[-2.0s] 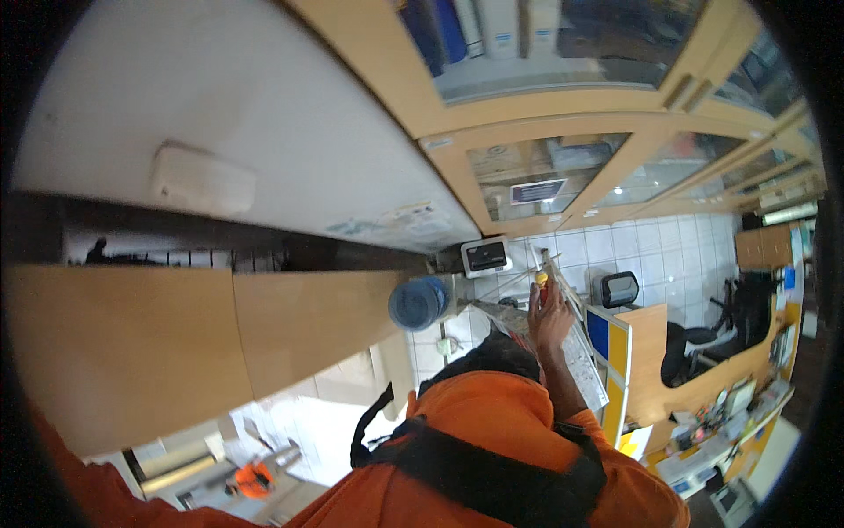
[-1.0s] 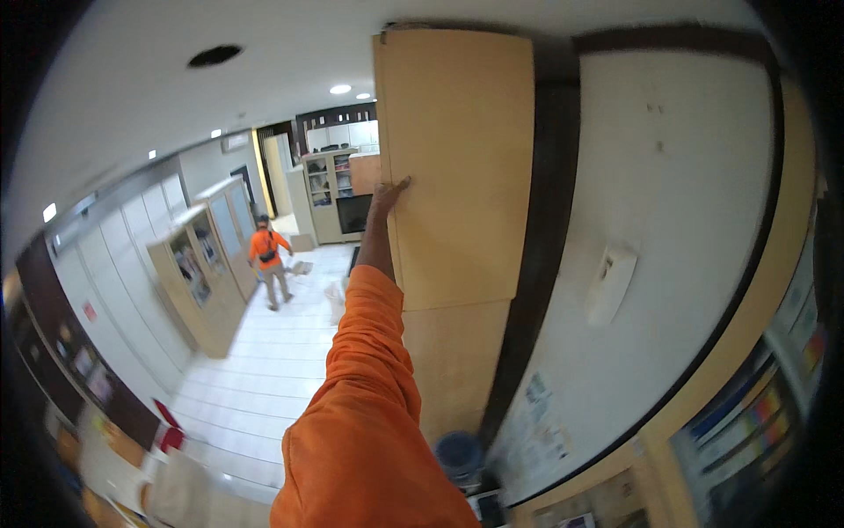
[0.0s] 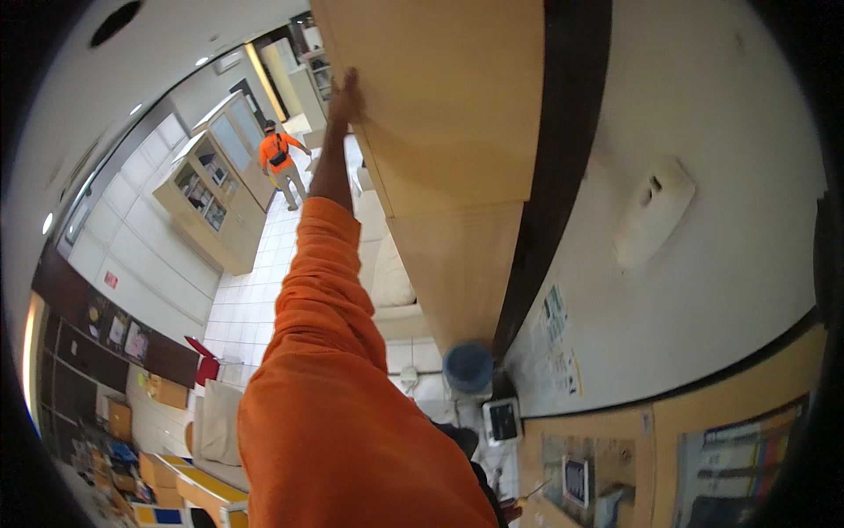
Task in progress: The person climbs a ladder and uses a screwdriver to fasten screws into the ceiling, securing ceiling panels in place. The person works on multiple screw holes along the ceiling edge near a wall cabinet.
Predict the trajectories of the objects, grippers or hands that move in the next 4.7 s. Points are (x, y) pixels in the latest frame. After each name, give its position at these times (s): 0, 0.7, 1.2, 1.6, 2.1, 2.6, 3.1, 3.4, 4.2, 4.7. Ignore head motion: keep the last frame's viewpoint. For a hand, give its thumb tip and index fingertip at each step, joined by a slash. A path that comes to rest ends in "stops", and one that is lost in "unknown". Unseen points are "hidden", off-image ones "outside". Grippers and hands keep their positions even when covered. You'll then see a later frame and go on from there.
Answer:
red and yellow screwdriver: (522, 502) (513, 504) (512, 503) hidden hidden hidden hidden (708, 375) hidden hidden
left hand: (350, 71)/(344, 73) (333, 65)/(332, 66) (332, 77)/(334, 79) (342, 88)/(333, 90) (346, 87)/(342, 89) (338, 86)/(334, 89) (353, 83)/(346, 80) outside unknown
right hand: (511, 490)/(516, 496) (505, 503)/(512, 508) (501, 502)/(510, 508) (491, 491)/(513, 494) (518, 464)/(535, 470) (528, 460)/(543, 466) (543, 463)/(556, 467) (684, 389)/(713, 378) unknown

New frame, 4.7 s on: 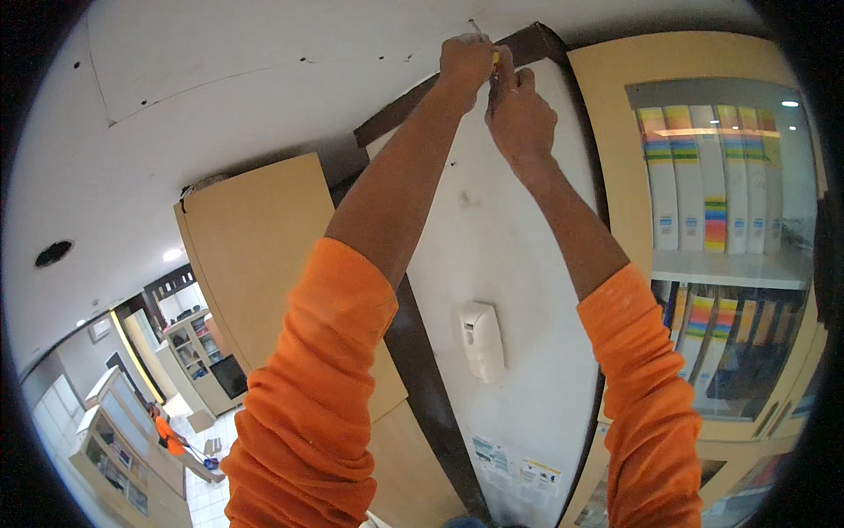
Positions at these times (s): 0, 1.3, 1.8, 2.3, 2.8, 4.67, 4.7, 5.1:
red and yellow screwdriver: (494, 58) (489, 57) (418, 96) (415, 92) (395, 91) (423, 89) (423, 88) (487, 211)
left hand: (483, 50)/(484, 53) (490, 50)/(486, 38) (416, 72)/(418, 67) (405, 66)/(413, 62) (395, 66)/(404, 61) (411, 58)/(406, 66) (406, 59)/(400, 67) (387, 59)/(359, 73)
right hand: (496, 87)/(503, 54) (500, 57)/(500, 79) (418, 112)/(431, 100) (410, 111)/(422, 96) (401, 113)/(416, 93) (428, 84)/(409, 102) (428, 87)/(410, 105) (498, 218)/(493, 227)

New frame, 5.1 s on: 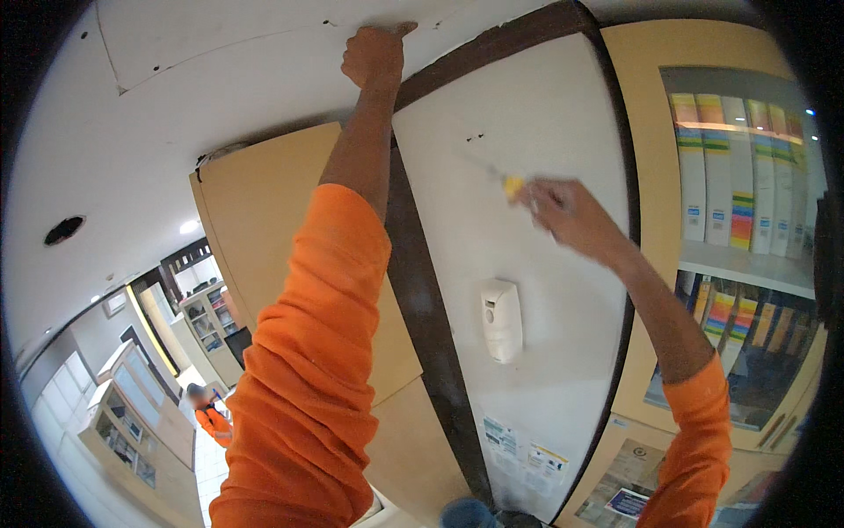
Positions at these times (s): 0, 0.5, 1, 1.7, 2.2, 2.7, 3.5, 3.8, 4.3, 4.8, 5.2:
red and yellow screwdriver: (513, 186) (465, 161) (355, 66) (360, 63) (363, 61) (362, 60) (363, 55) (358, 62) (360, 75) (360, 61) (358, 60)
left hand: (406, 28)/(377, 42) (383, 63)/(386, 65) (335, 36)/(341, 29) (339, 35)/(340, 25) (341, 33)/(345, 24) (344, 27)/(352, 26) (350, 30)/(353, 31) (353, 32)/(350, 36) (316, 34)/(312, 50) (337, 35)/(342, 31) (343, 28)/(348, 29)
right hand: (525, 194)/(519, 203) (471, 186)/(474, 165) (351, 87)/(366, 69) (355, 86)/(370, 65) (359, 86)/(374, 58) (365, 63)/(353, 76) (355, 59)/(373, 60) (366, 60)/(341, 76) (367, 70)/(357, 98) (353, 69)/(370, 72) (352, 74)/(372, 69)

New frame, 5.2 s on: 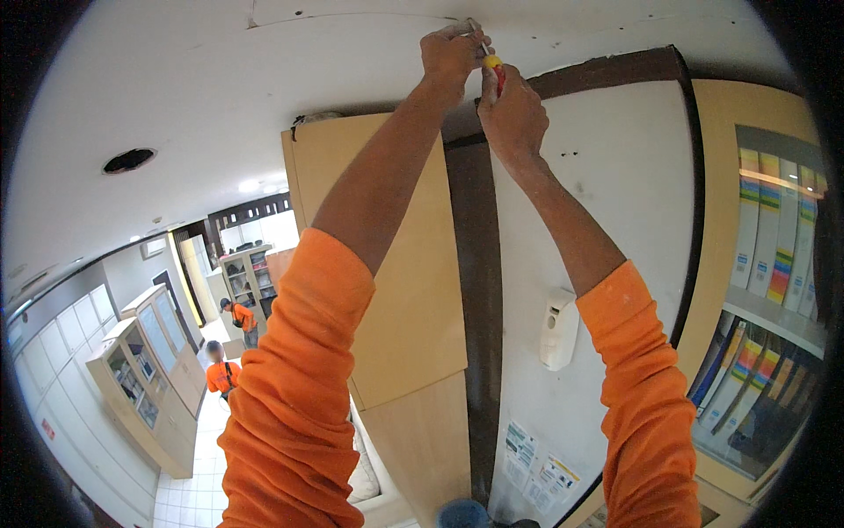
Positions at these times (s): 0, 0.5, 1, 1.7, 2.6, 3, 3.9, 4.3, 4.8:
red and yellow screwdriver: (492, 62) (481, 67) (512, 106) (476, 128) (332, 61) (333, 51) (321, 56) (319, 63) (315, 55)
left hand: (482, 29)/(483, 30) (464, 30)/(466, 32) (477, 20)/(460, 33) (409, 42)/(418, 47) (314, 36)/(314, 25) (320, 24)/(332, 20) (324, 21)/(333, 23) (319, 20)/(327, 24) (313, 30)/(346, 37)
right hand: (488, 73)/(503, 74) (487, 61)/(464, 77) (517, 106)/(506, 132) (477, 149)/(481, 149) (323, 80)/(344, 76) (323, 66)/(345, 69) (319, 59)/(317, 82) (326, 56)/(305, 80) (329, 49)/(306, 75)

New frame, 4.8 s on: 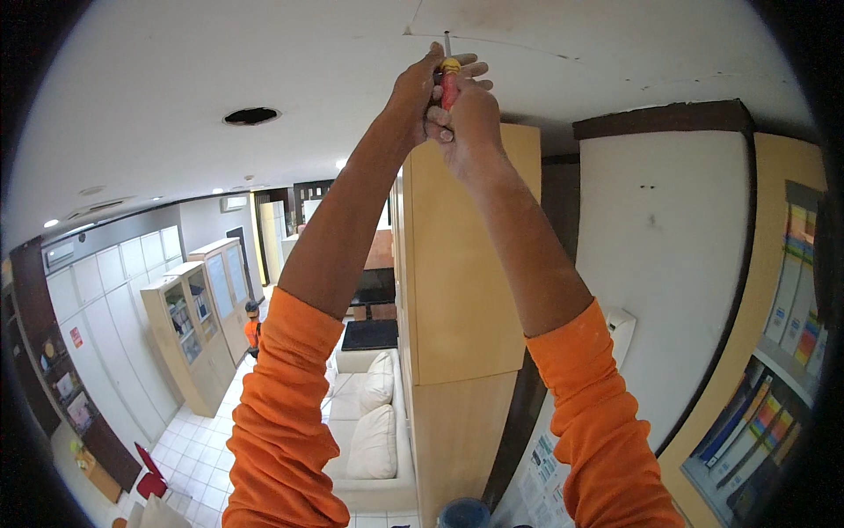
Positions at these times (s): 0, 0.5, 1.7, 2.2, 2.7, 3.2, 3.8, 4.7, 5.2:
red and yellow screwdriver: (450, 69) (446, 70) (445, 75) (422, 77) (443, 73) (460, 112) (559, 370) (523, 289) (385, 120)
left hand: (449, 49)/(472, 57) (447, 56)/(466, 60) (446, 51)/(451, 56) (443, 65)/(443, 59) (445, 52)/(443, 54) (435, 41)/(432, 62) (438, 34)/(403, 53) (521, 318)/(527, 305) (381, 132)/(409, 137)
right hand: (463, 67)/(443, 84) (449, 72)/(443, 92) (453, 71)/(427, 90) (446, 77)/(423, 91) (453, 75)/(434, 83) (476, 114)/(452, 134) (571, 372)/(547, 383) (503, 340)/(566, 280) (493, 431)/(485, 402)

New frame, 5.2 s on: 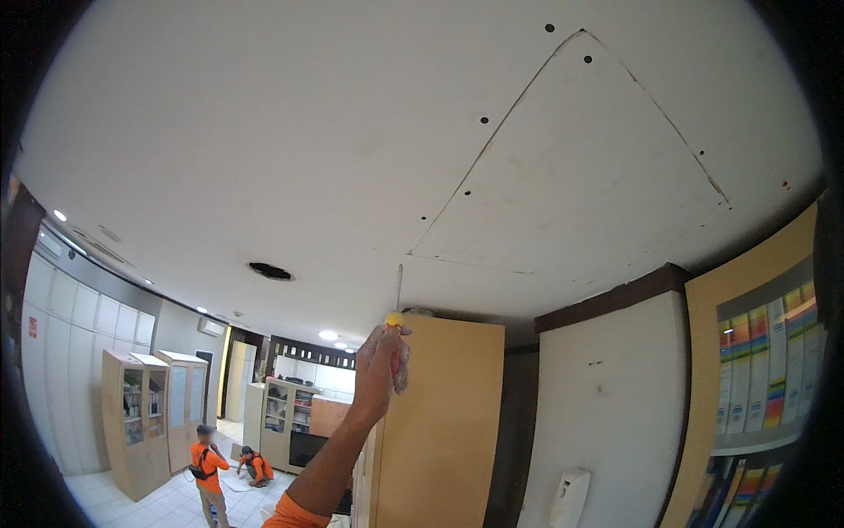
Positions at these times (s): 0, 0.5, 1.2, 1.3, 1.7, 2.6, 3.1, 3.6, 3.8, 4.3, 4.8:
red and yellow screwdriver: (394, 322) (408, 306) (432, 269) (428, 269) (430, 270) (428, 272) (432, 270) (423, 271) (431, 262) (418, 269) (424, 264)
left hand: (391, 330)/(408, 336) (401, 310)/(420, 318) (426, 265)/(450, 276) (422, 265)/(446, 276) (421, 265)/(448, 281) (431, 264)/(445, 277) (434, 255)/(443, 265) (426, 233)/(438, 251) (434, 232)/(446, 250) (427, 233)/(430, 251) (435, 231)/(438, 247)
right hand: outside outside (434, 330)/(457, 296) (433, 330)/(448, 295) (430, 331)/(450, 288) (424, 321)/(440, 282) (428, 277)/(439, 274) (434, 272)/(412, 283) (435, 265)/(413, 282) (429, 269)/(408, 285) (433, 265)/(418, 274)

